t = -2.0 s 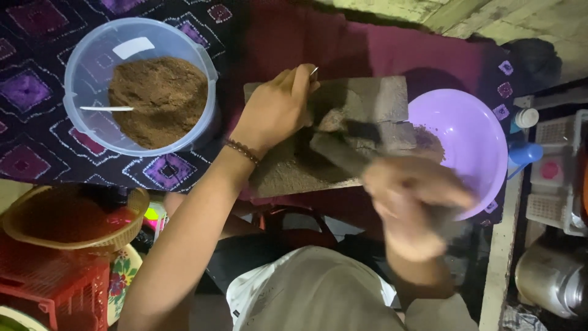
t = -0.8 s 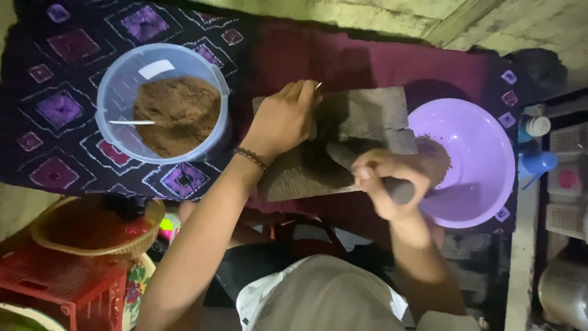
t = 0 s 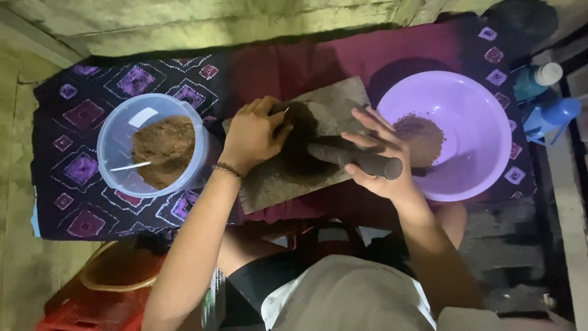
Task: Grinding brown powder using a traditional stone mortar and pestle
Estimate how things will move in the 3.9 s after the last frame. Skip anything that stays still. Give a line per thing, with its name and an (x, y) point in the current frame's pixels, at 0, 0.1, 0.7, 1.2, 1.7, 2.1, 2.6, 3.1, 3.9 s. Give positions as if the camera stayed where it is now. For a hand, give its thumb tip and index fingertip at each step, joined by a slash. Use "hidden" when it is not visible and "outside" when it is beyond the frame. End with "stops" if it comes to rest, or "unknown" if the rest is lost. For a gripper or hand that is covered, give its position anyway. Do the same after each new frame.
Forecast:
dark stone pestle: (355, 160) (354, 158) (355, 159) (360, 162) (358, 160) (355, 163) (359, 155) (364, 144) (361, 149)
left hand: (288, 126)/(282, 122) (287, 126)/(281, 122) (287, 119)/(282, 121) (290, 122)/(282, 123) (291, 122)/(286, 119) (287, 117)/(281, 107) (284, 119)/(281, 113) (286, 121)/(282, 112) (321, 172)/(318, 138)
right hand: (343, 164)/(343, 136) (343, 166)/(341, 139) (346, 163)/(352, 152) (345, 164)/(353, 155) (362, 171)/(371, 135) (359, 175)/(364, 152) (353, 163)/(348, 152) (357, 155)/(359, 154) (356, 162)/(363, 142)

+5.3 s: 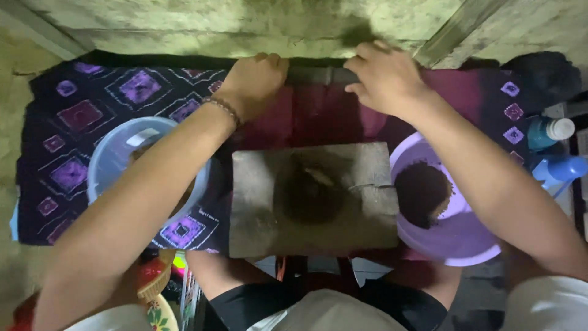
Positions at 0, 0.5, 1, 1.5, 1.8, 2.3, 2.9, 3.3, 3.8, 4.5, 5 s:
dark stone pestle: (319, 74) (313, 96) (313, 100) (313, 97) (309, 103) (309, 103) (309, 103) (309, 103) (309, 103) hidden hidden
small metal spoon: (301, 167) (301, 167) (301, 167) (301, 167) (301, 167) (301, 167) (301, 167) (301, 167) (297, 193) (345, 205) (350, 218)
left hand: (271, 79)/(277, 78) (283, 109)/(281, 104) (281, 111)/(280, 105) (286, 98)/(283, 87) (289, 113)/(286, 96) (283, 182)/(271, 148) (280, 204)/(271, 177) (282, 211)/(272, 187) stops
right hand: (345, 90)/(348, 67) (344, 107)/(339, 93) (340, 110)/(339, 95) (335, 110)/(334, 87) (345, 109)/(340, 93) (344, 176)/(348, 143) (348, 197)/(357, 173) (344, 201)/(355, 179) (291, 196)/(290, 202) (365, 216)/(364, 224) (371, 230)/(365, 235)

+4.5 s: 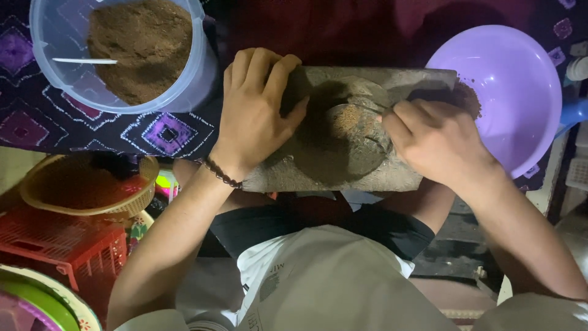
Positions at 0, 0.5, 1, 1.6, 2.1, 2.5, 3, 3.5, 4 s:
small metal spoon: (369, 109) (375, 124) (369, 132) (373, 123) (383, 142) (386, 139) (420, 108) (382, 104) (376, 106)
right hand: (402, 115)/(400, 124) (406, 132)/(399, 136) (397, 155)/(390, 154) (407, 142)/(405, 147) (402, 170)/(406, 184) (403, 173)/(411, 187) (431, 101)/(429, 105) (386, 92)/(382, 105) (372, 97)/(374, 111)

